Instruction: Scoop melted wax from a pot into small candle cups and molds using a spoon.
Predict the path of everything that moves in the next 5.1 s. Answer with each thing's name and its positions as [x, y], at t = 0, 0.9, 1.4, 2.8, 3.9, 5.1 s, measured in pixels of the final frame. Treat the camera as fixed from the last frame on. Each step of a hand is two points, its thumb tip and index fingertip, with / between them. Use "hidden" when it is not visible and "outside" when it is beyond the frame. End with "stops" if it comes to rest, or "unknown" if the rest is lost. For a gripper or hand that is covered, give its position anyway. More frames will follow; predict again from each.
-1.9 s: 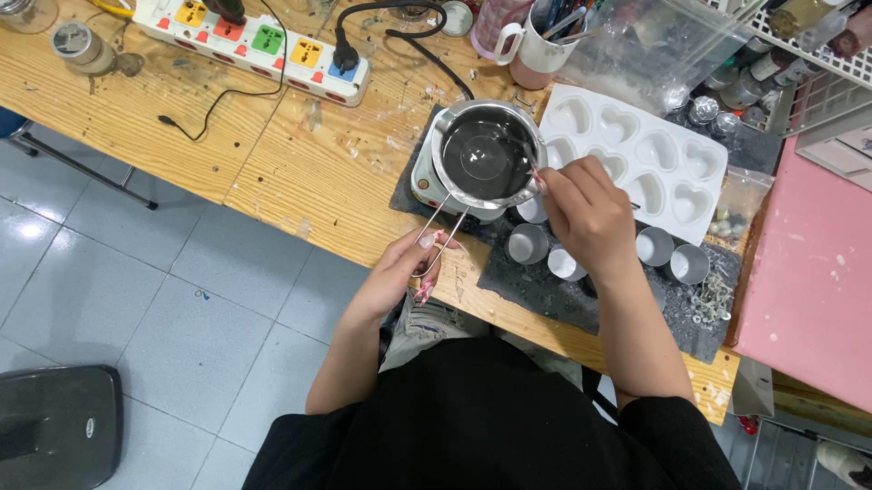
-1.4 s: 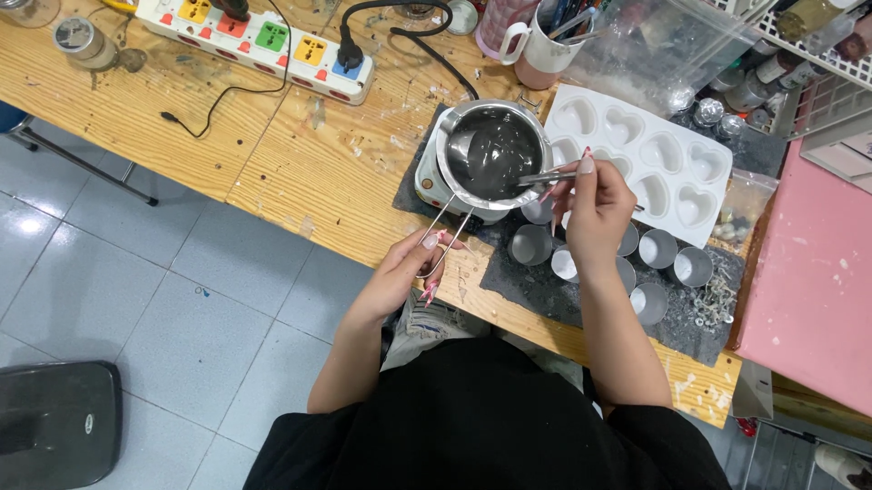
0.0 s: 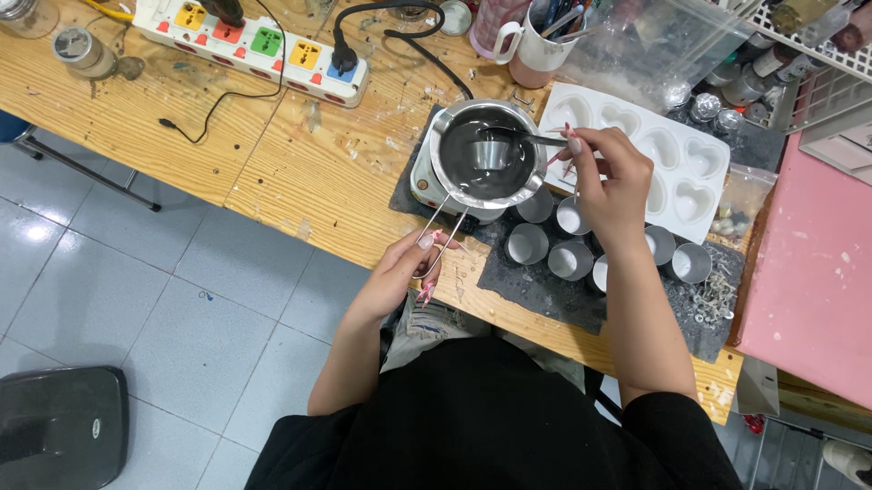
metal spoon: [529, 137] [515, 166] [518, 167] [518, 198] [531, 166] [532, 139]
small aluminium candle cup: [490, 154] [481, 165] [467, 170] [484, 161] [481, 168] [476, 138]
right hand: [573, 138]/[566, 133] [543, 177]/[542, 170] [579, 141]/[556, 153] [545, 224]/[547, 223] [579, 149]/[562, 158] [612, 130]/[586, 138]

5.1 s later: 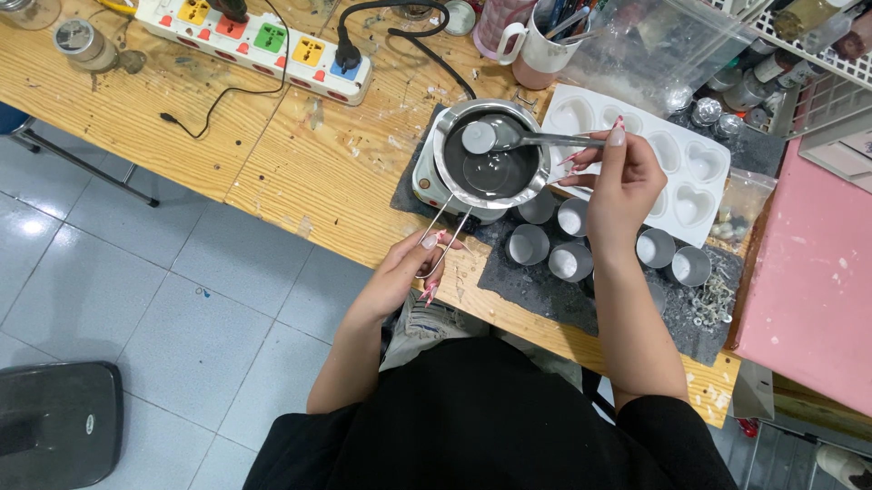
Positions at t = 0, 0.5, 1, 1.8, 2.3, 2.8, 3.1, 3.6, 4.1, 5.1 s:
metal spoon: [537, 139] [528, 164] [532, 151] [537, 146] stops
metal tweezers: [597, 186] [597, 186] [597, 186] [597, 186] [608, 185] [609, 182] [637, 173] [654, 191] [668, 183] [492, 179]
small aluminium candle cup: [481, 137] [474, 146] [472, 152] [470, 160] [470, 160] [470, 160] [470, 160] [470, 160] [470, 160] [487, 165]
left hand: [430, 234]/[460, 245] [429, 235]/[459, 245] [429, 236]/[460, 247] [435, 240]/[462, 248] [445, 250]/[469, 256] [454, 254]/[476, 265] [456, 255]/[478, 267] [466, 262]/[491, 273] [478, 267]/[498, 284] [491, 276]/[509, 295]
right hand: [619, 132]/[592, 139] [564, 191]/[568, 195] [555, 179]/[559, 176] [621, 197]/[629, 171] [611, 206]/[613, 187] [615, 202]/[612, 182] [645, 189]/[644, 174] [650, 189]/[656, 181] [673, 176]/[673, 176] [526, 168]/[506, 144]

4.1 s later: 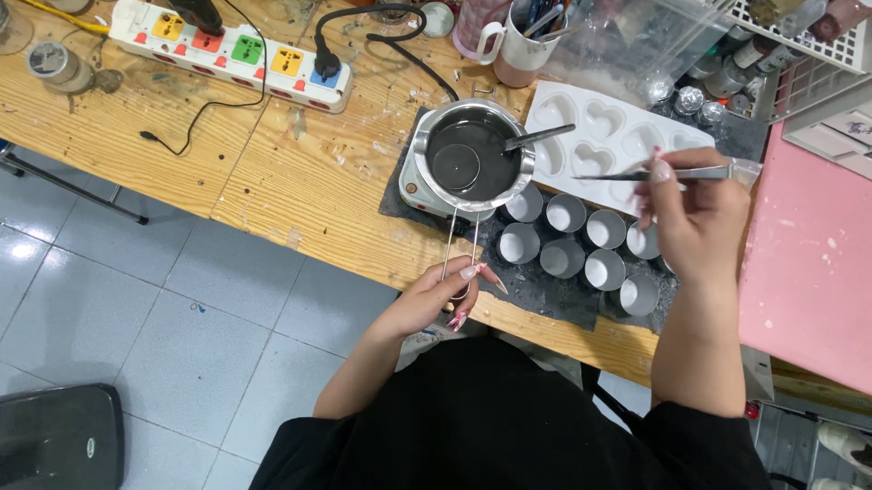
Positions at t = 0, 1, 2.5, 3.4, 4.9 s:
metal tweezers: [647, 174] [496, 168] [528, 208] [528, 218] [531, 218]
small aluminium candle cup: [456, 166] [474, 166] [489, 177] stops
left hand: [472, 268]/[493, 283] [486, 275]/[505, 294] [455, 261]/[480, 286] [457, 232]/[463, 253] [454, 230]/[463, 247]
right hand: [658, 166]/[658, 165] [514, 166]/[491, 144] [534, 222]/[528, 230] [540, 219]/[513, 222] [532, 222]/[525, 232]

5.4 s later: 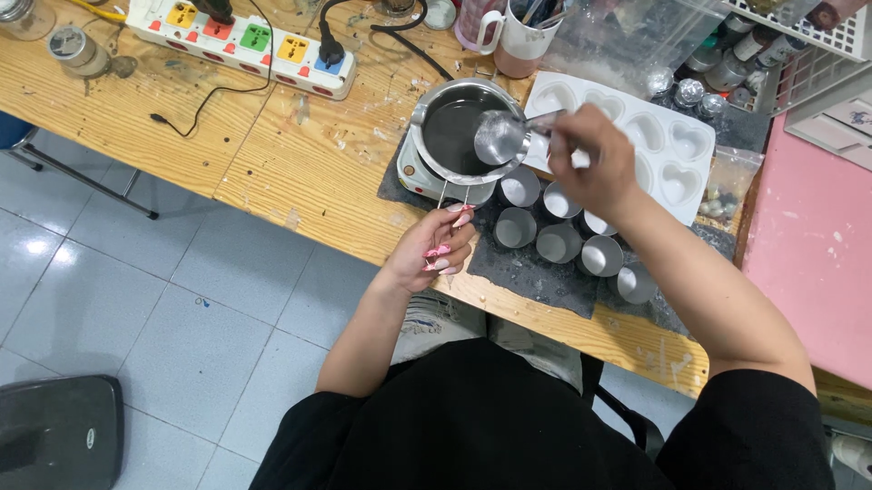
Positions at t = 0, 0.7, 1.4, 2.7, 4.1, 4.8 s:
metal tweezers: [542, 131] [638, 79] [606, 90] [758, 241] [599, 134] [602, 172]
small aluminium candle cup: [499, 139] [553, 121] [529, 123] [680, 228] hidden [678, 283]
right hand: [545, 148]/[549, 139] [625, 75]/[625, 63] [602, 78]/[603, 64] [753, 236]/[761, 228] [611, 134]/[609, 131] [615, 185]/[614, 172]

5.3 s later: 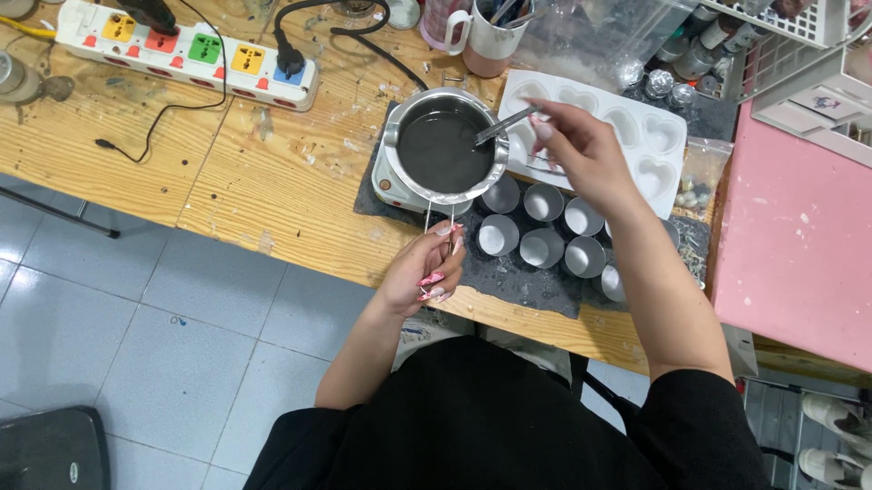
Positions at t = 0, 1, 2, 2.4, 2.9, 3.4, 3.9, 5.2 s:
metal spoon: [495, 128] [490, 165] [459, 182] [455, 189] [505, 179] [724, 246] [762, 244] [479, 156]
right hand: [538, 132]/[530, 111] [541, 158]/[526, 163] [507, 215]/[506, 215] [500, 230]/[498, 229] [595, 178]/[576, 183] [812, 292]/[782, 286] [804, 298]/[784, 286] [560, 150]/[540, 151]

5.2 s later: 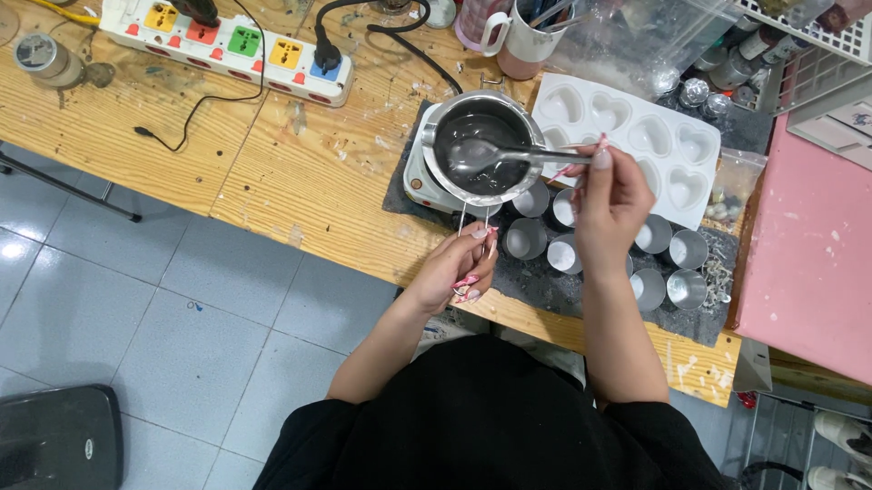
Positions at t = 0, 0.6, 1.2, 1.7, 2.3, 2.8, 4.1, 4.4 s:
metal spoon: [515, 155] [526, 180] [548, 138] [516, 151] [537, 136] [522, 170] [510, 170] [549, 136]
right hand: [599, 153]/[577, 153] [577, 176]/[562, 177] [617, 163]/[604, 159] [570, 154]/[554, 150] [592, 150]/[582, 145] [567, 168]/[550, 167] [593, 163]/[570, 169] [619, 157]/[605, 154]

